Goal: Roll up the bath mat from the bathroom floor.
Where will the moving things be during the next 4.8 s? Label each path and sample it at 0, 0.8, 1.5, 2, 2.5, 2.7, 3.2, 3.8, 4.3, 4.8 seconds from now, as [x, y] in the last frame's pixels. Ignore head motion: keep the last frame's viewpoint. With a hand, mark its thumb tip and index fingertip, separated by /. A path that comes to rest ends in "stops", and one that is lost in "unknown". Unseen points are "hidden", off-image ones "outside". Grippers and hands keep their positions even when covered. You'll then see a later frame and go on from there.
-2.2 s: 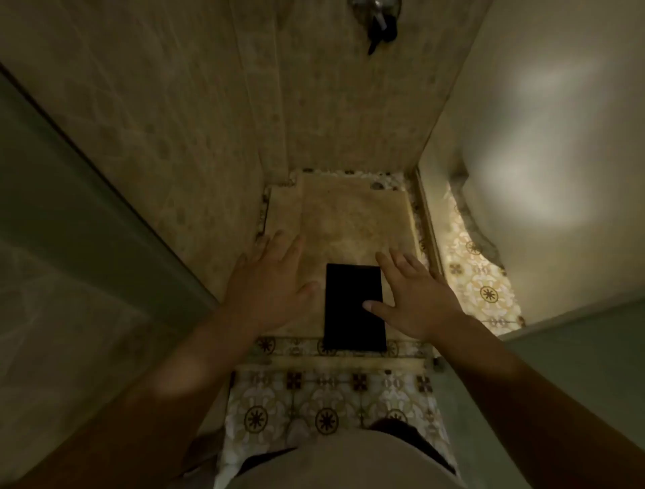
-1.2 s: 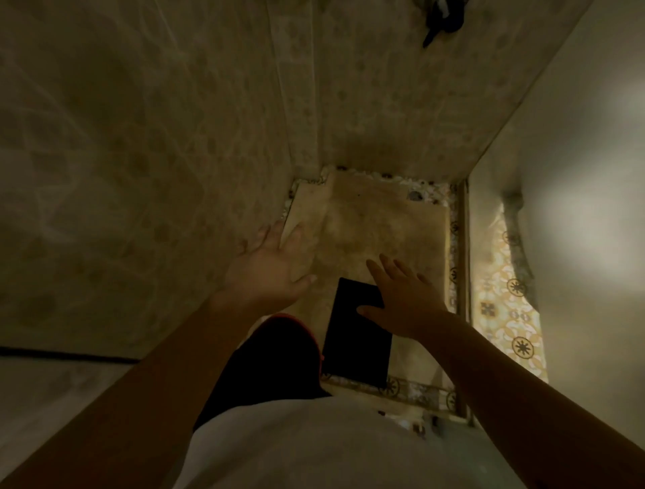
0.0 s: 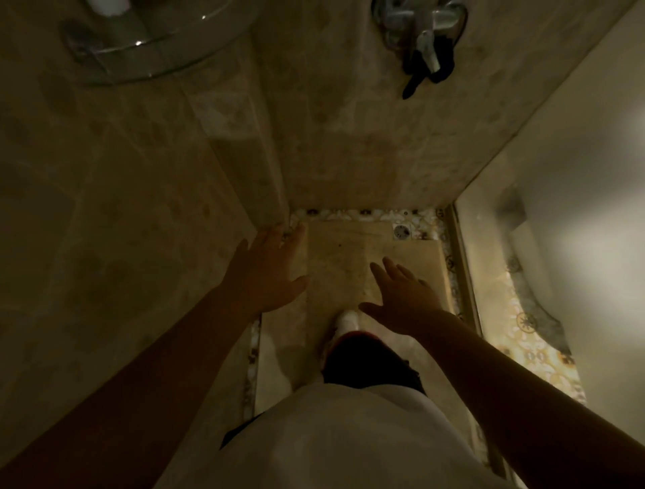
left hand: [309, 273]/[299, 219] [415, 138]/[417, 102] [498, 159]/[541, 152] [518, 244]/[573, 260] [515, 305]/[558, 353] [522, 309]/[556, 363] [487, 306]/[506, 357] [436, 344]/[442, 379] [404, 356]/[404, 380] [391, 361]/[390, 372]
right hand: [359, 303]/[373, 257] [428, 187]/[446, 163] [467, 205]/[501, 221] [447, 281]/[473, 315] [438, 309]/[442, 353] [434, 297]/[426, 337] [419, 290]/[408, 331] [391, 330]/[386, 360] [366, 355]/[364, 372] [359, 362]/[362, 372]

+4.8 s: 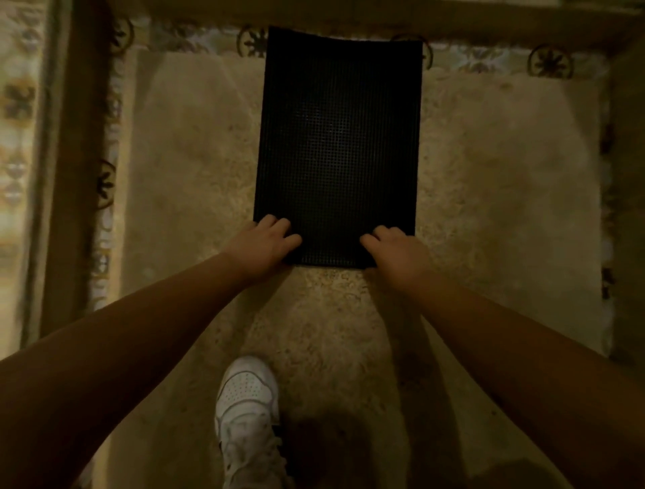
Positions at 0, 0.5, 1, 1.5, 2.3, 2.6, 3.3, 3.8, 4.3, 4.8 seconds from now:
black rubber bath mat: [339, 149] [339, 154] [335, 171] [335, 168] [335, 167] [334, 175] [332, 186] [331, 183] [332, 181] [331, 197]
left hand: [291, 263]/[296, 239] [287, 265]/[292, 257] [278, 286]/[293, 273] [290, 275]/[304, 255] [287, 272]/[298, 254] [290, 274]/[293, 268] [281, 295]/[303, 277] [300, 291]/[305, 252] [306, 284]/[303, 242] [279, 297]/[285, 283]
right hand: [373, 264]/[364, 241] [372, 260]/[369, 258] [368, 270]/[370, 269] [371, 265]/[381, 267] [388, 273]/[376, 259] [380, 277]/[370, 264] [374, 284]/[370, 267] [376, 279]/[378, 270] [387, 276]/[382, 267] [373, 285]/[371, 271]

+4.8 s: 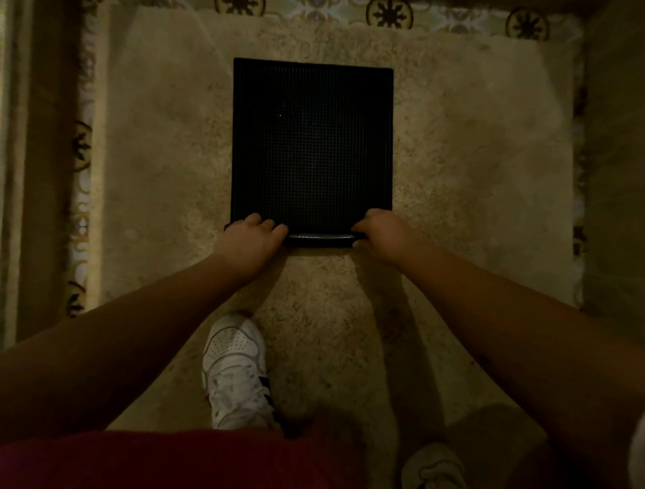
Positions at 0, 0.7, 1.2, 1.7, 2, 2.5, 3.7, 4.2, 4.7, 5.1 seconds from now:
black rubber bath mat: [312, 153] [313, 150] [312, 149] [313, 146] [314, 143] [310, 167] [309, 156] [309, 152] [308, 173] [309, 169]
left hand: [263, 254]/[269, 240] [280, 230]/[283, 213] [260, 251]/[277, 230] [278, 231]/[290, 203] [278, 225]/[288, 193] [277, 249]/[276, 229] [292, 211]/[294, 182] [292, 211]/[292, 188] [283, 236]/[296, 205] [296, 229]/[296, 186]
right hand: [356, 241]/[354, 229] [366, 235]/[357, 221] [367, 234]/[356, 211] [367, 228]/[353, 198] [367, 216]/[355, 200] [354, 237]/[354, 220] [350, 221]/[349, 200] [349, 214]/[347, 188] [350, 229]/[349, 215] [337, 236]/[343, 189]

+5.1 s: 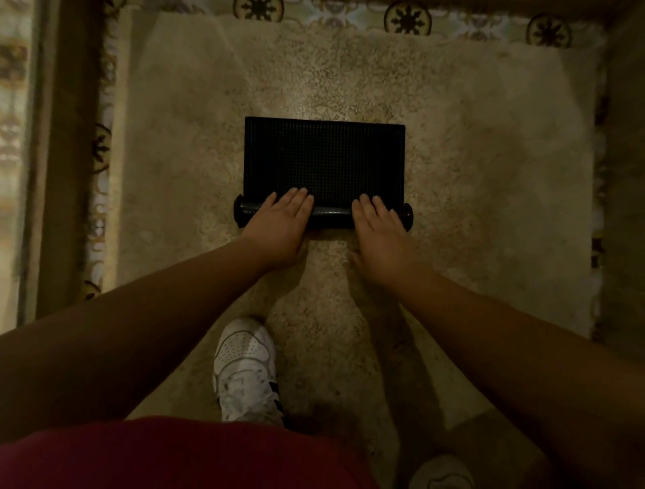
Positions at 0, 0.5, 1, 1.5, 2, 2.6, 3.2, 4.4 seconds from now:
black rubber bath mat: [324, 175] [324, 173] [325, 168] [324, 160] [325, 156] [324, 209] [322, 212] [328, 185]
left hand: [310, 236]/[310, 192] [318, 255]/[309, 195] [328, 244]/[314, 182] [330, 220]/[315, 158] [315, 197]/[315, 146] [306, 237]/[309, 204] [315, 245]/[321, 198] [279, 206]/[277, 168]
right hand: [350, 243]/[357, 196] [341, 242]/[357, 187] [339, 232]/[353, 174] [344, 210]/[348, 160] [365, 186]/[354, 151] [364, 235]/[356, 213] [373, 235]/[371, 196] [391, 202]/[384, 157]

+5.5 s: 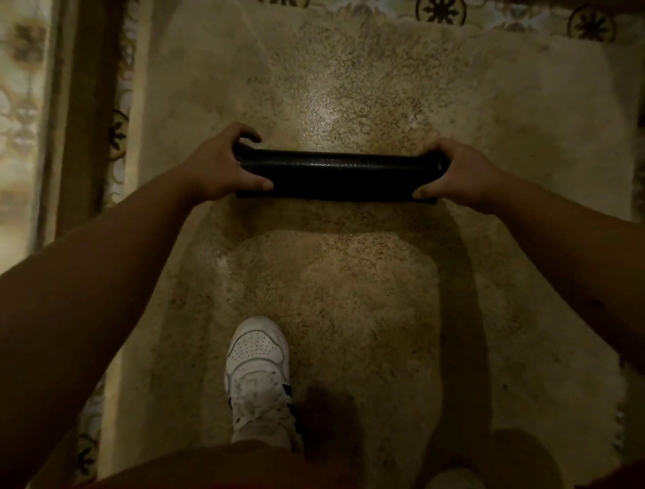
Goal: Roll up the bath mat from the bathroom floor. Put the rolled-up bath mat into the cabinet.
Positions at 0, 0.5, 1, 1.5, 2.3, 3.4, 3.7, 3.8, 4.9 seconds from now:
black rubber bath mat: [341, 175] [337, 137] hidden hidden hidden hidden hidden hidden hidden
left hand: [269, 183]/[260, 142] [248, 121]/[231, 100] unknown
right hand: [414, 196]/[417, 160] [426, 147]/[426, 131] unknown

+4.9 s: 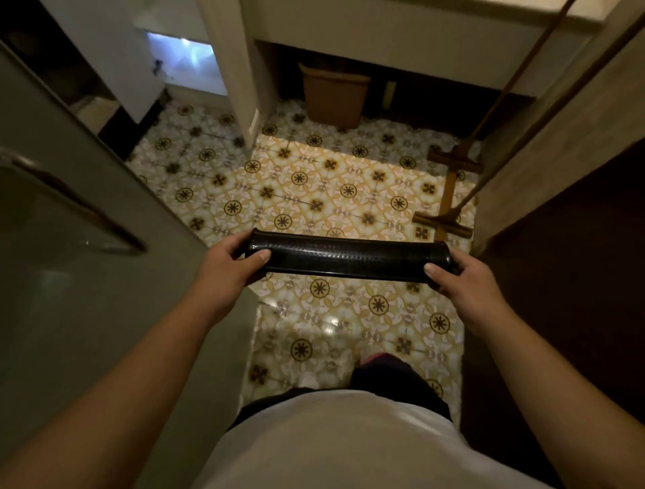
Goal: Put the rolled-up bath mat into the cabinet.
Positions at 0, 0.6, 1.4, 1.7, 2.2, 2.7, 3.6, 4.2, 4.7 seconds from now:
black rubber bath mat: [348, 256] [339, 122] [195, 70] [151, 55] [98, 17] [48, 0] outside outside [173, 43]
left hand: [265, 253]/[264, 232] [278, 144]/[265, 132] [151, 103]/[135, 106] [115, 86]/[99, 89] [70, 45]/[54, 34] [1, 18]/outside outside outside [148, 36]/[152, 37]
right hand: [426, 264]/[426, 247] [391, 104]/[385, 94] [231, 39]/[222, 32] [180, 27]/[171, 23] outside outside outside outside [193, 46]/[205, 46]

